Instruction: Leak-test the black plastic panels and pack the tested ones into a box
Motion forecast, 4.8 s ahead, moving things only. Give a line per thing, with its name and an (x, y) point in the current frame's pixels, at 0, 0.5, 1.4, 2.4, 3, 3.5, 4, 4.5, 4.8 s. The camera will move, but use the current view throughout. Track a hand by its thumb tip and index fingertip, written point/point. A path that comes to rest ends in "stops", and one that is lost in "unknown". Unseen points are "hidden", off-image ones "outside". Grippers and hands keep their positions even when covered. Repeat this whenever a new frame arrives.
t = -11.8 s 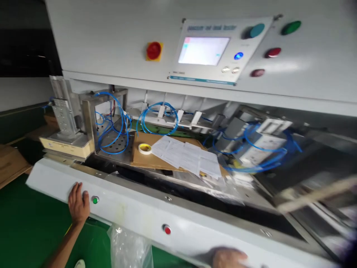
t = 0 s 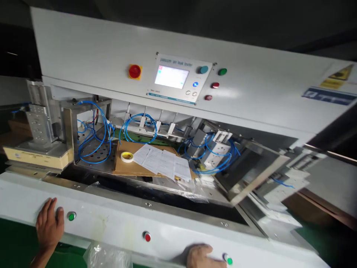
clear plastic film: (114, 191) (114, 191) (114, 191) (114, 191) (115, 182) (111, 179) stops
left hand: (61, 207)/(54, 197) (56, 210)/(49, 197) (57, 208)/(50, 196) (87, 184)/(84, 179) (97, 179)/(97, 180) (91, 183)/(95, 178) (88, 180)/(86, 186) (85, 182)/(85, 185) (87, 182)/(89, 180)
right hand: (208, 242)/(223, 252) (204, 248)/(217, 261) (203, 247)/(217, 259) (135, 219)/(145, 206) (114, 211)/(122, 195) stops

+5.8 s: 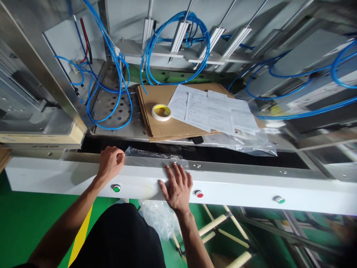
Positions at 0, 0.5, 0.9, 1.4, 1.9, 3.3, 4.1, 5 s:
clear plastic film: (155, 157) (154, 158) (156, 158) (154, 156) (154, 156) (162, 154) stops
left hand: (120, 154)/(123, 158) (119, 152)/(121, 153) (126, 154)/(127, 154) (122, 147)/(121, 149) (124, 145)/(120, 143) (126, 162)/(126, 149) (119, 165)/(126, 154) (122, 165)/(121, 159)
right hand: (161, 179)/(167, 164) (161, 180)/(166, 164) (161, 179)/(166, 164) (161, 180)/(167, 164) (161, 180)/(167, 164) (170, 187)/(179, 173) (196, 193)/(207, 186) (252, 185)/(260, 194)

